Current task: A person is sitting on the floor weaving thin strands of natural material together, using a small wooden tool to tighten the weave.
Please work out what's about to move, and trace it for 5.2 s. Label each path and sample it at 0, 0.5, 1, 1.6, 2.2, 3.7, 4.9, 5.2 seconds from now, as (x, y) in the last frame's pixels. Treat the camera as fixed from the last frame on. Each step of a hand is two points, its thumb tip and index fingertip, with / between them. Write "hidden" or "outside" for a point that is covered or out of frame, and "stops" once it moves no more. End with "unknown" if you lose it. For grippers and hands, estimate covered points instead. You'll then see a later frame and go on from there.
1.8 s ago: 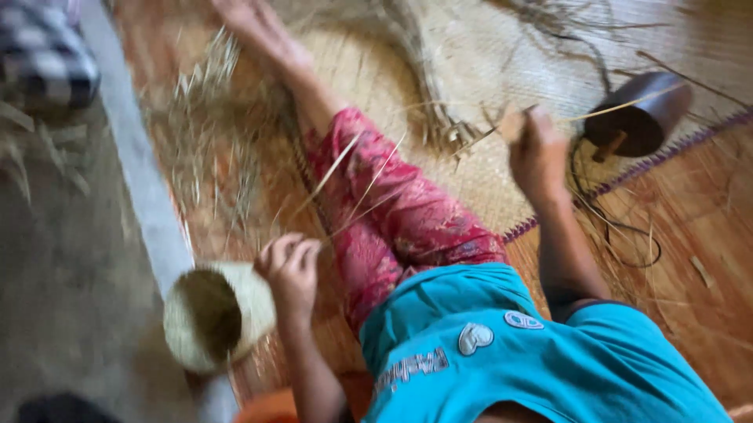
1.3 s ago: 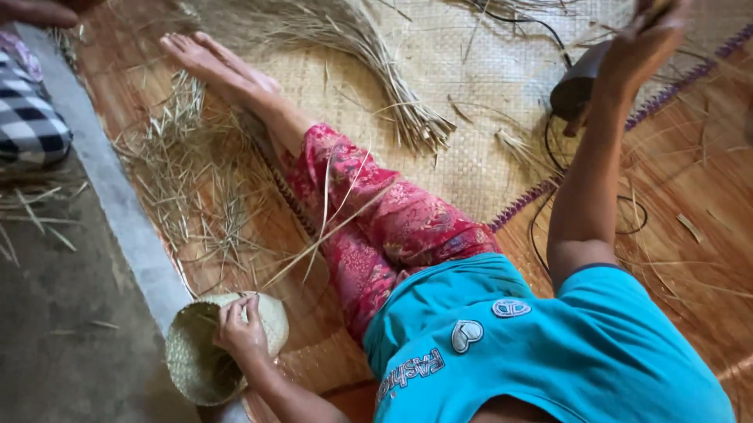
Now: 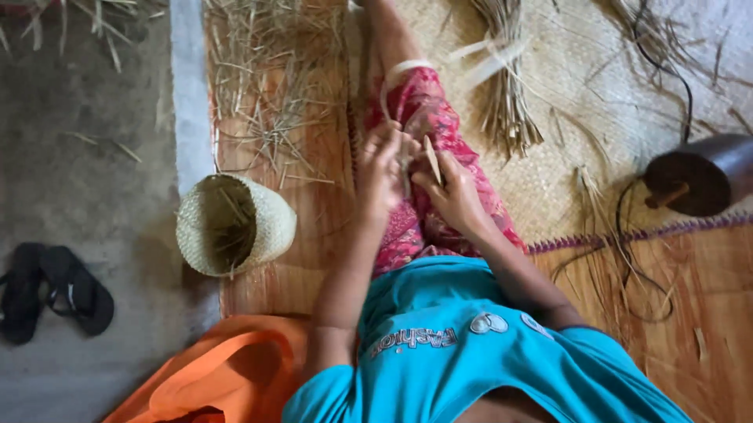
flat wooden tool: (433, 162) (427, 166) (441, 166) (458, 168) (461, 181) (446, 199) (456, 195) (457, 195)
thin plaited straw strands: (400, 118) (410, 138) (415, 138) (427, 161) (436, 165) (424, 175) (434, 180) (434, 181)
left hand: (396, 130)/(395, 127) (401, 150)/(402, 146) (427, 166)/(426, 157) (427, 182)/(413, 162) (434, 195)/(435, 183) (427, 190)/(425, 189) (434, 198)/(428, 181) (438, 203)/(435, 187)
right hand: (413, 183)/(420, 165) (413, 177)/(412, 174) (420, 174)/(417, 171) (435, 176)/(438, 177) (439, 187)/(441, 186) (431, 200)/(430, 201) (441, 198)/(439, 198) (442, 196)/(442, 205)

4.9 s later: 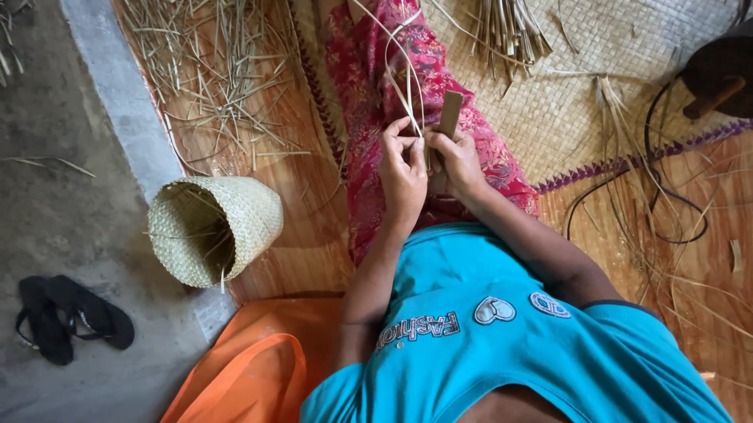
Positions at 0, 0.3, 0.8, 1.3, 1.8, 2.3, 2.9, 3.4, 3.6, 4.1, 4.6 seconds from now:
flat wooden tool: (447, 127) (448, 126) (445, 125) (444, 127) (439, 129) (429, 136) (431, 134) (422, 136) stops
thin plaited straw strands: (415, 115) (417, 116) (419, 118) (413, 123) (414, 124) (400, 136) (401, 135) (394, 133) (393, 133) (396, 131) (390, 127)
left hand: (418, 140)/(407, 121) (424, 144)/(417, 126) (424, 151)/(423, 137) (419, 152)/(406, 131) (412, 151)/(413, 141) (406, 147)/(407, 146) (408, 152)/(407, 148) (399, 144)/(400, 144) (399, 142)/(402, 146) (399, 151)/(398, 146) (398, 140)/(396, 141)
right hand: (428, 134)/(426, 134) (430, 131)/(432, 141) (425, 133)/(429, 139) (425, 131)/(428, 141) (420, 143)/(419, 143) (415, 155)/(416, 151) (414, 153)/(420, 153) (408, 153)/(410, 150) stops

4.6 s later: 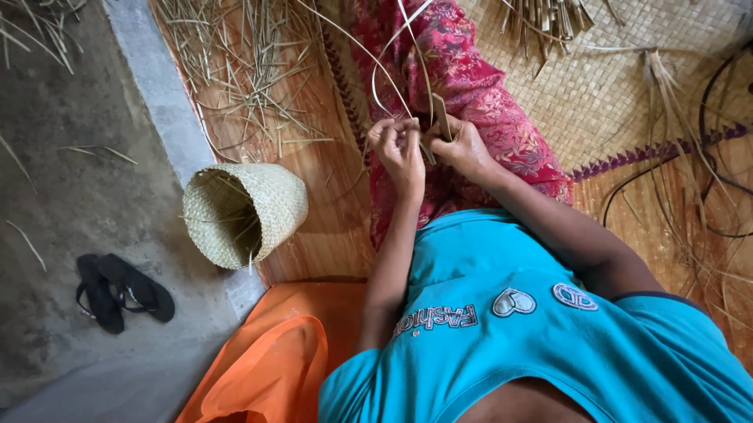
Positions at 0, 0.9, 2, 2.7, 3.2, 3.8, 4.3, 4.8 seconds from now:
flat wooden tool: (442, 121) (474, 106) (465, 106) (466, 107) (451, 125) (470, 132) (461, 132) (462, 129)
thin plaited straw strands: (412, 112) (441, 101) (435, 108) (434, 113) (416, 114) stops
left hand: (420, 124)/(419, 126) (451, 127)/(445, 123) (446, 142)/(443, 140) (446, 143)/(443, 140) (424, 129)/(426, 133) (425, 127)/(427, 129) (425, 125)/(427, 130) (429, 131)/(430, 133)
right hand: (430, 143)/(430, 139) (451, 112)/(455, 122) (444, 112)/(450, 124) (441, 117)/(439, 114) (432, 145)/(433, 138) (444, 148)/(441, 144) (440, 150)/(435, 148) (441, 142)/(443, 153)

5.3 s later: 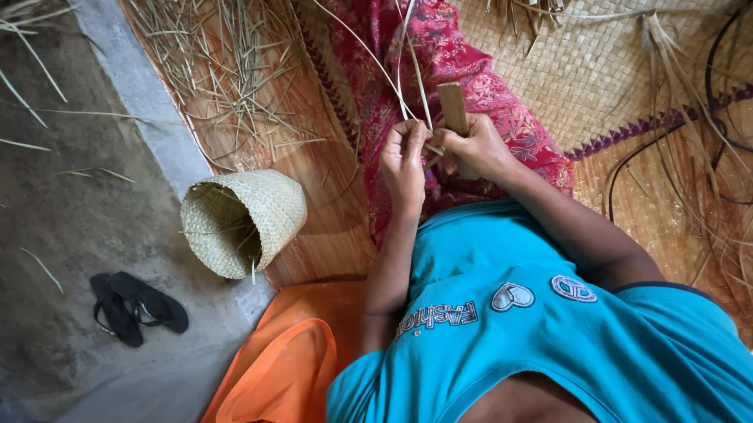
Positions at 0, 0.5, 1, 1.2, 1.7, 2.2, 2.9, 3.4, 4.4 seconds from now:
thin plaited straw strands: (412, 110) (414, 113) (410, 112) (419, 114) (415, 117) (414, 113) (412, 113) (422, 109) (428, 107)
left hand: (420, 125)/(422, 126) (424, 127)/(423, 128) (411, 125)/(414, 123) (429, 135)/(426, 130) (425, 135)/(426, 133) (415, 126)/(424, 135) (418, 131)/(421, 129) (431, 132)/(424, 114) (436, 139)/(436, 143)
right hand: (438, 136)/(437, 141) (435, 139)/(436, 145) (437, 142)/(431, 138) (439, 136)/(434, 133) (433, 143)/(426, 137) (433, 142)/(428, 139) (431, 146)/(425, 139) (434, 130)/(428, 120) (435, 115)/(434, 117)

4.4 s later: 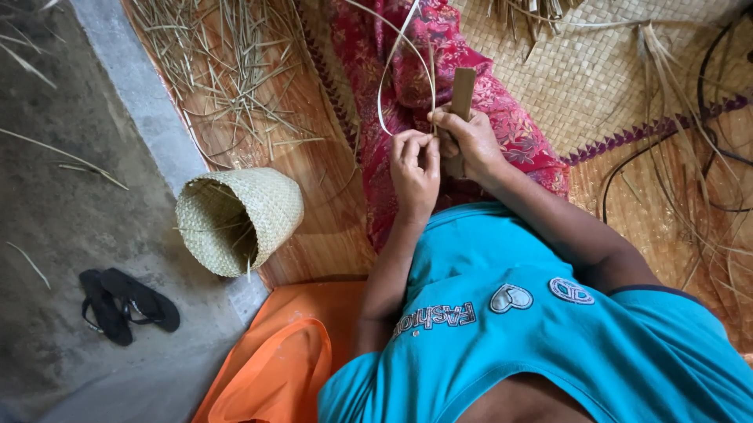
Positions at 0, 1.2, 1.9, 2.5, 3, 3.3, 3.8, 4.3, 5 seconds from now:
flat wooden tool: (459, 113) (460, 131) (466, 131) (467, 123) (464, 122) (454, 130) (464, 123) stops
thin plaited straw strands: (429, 108) (410, 117) (415, 115) (423, 115) (422, 115) (423, 115) (430, 111) stops
left hand: (437, 140)/(436, 144) (419, 128)/(425, 127) (418, 126)/(425, 126) (431, 134)/(432, 131) (431, 138)/(433, 131) (423, 130)/(429, 135) (439, 138)/(432, 121) (436, 138)/(432, 127) (438, 141)/(437, 138)
right hand: (437, 116)/(435, 118) (435, 144)/(436, 148) (439, 140)/(436, 147) (438, 136)/(436, 134) (439, 139)/(438, 133) (434, 148)/(432, 142) (432, 132)/(435, 128) (437, 131)/(438, 126) (440, 126)/(439, 122)

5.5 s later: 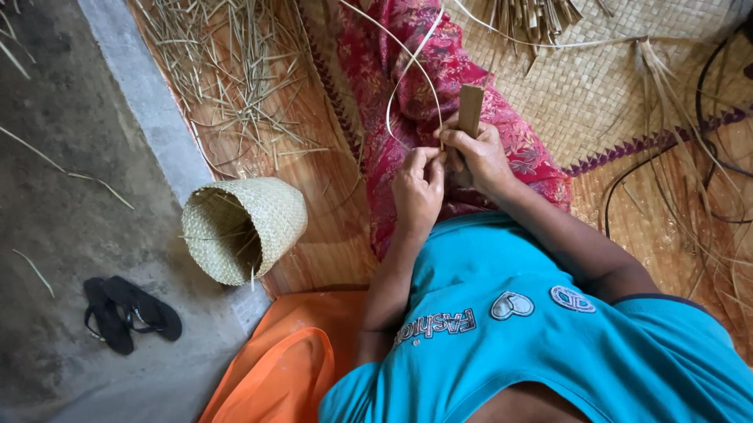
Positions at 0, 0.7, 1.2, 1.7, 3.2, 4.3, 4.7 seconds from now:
flat wooden tool: (468, 121) (467, 132) (462, 142) (473, 145) (472, 135) (469, 141) (470, 134)
thin plaited straw strands: (438, 127) (431, 135) (405, 128) (410, 131) (414, 125) (406, 117) (426, 124)
left hand: (440, 160)/(443, 156) (436, 163)/(439, 162) (424, 141)/(421, 141) (425, 140)/(424, 141) (424, 135)/(424, 135) (415, 125)/(418, 127) (436, 141)/(433, 137)
right hand: (444, 135)/(442, 132) (438, 148)/(440, 142) (434, 162)/(433, 153) (446, 158)/(441, 153) (439, 150)/(439, 143) stops

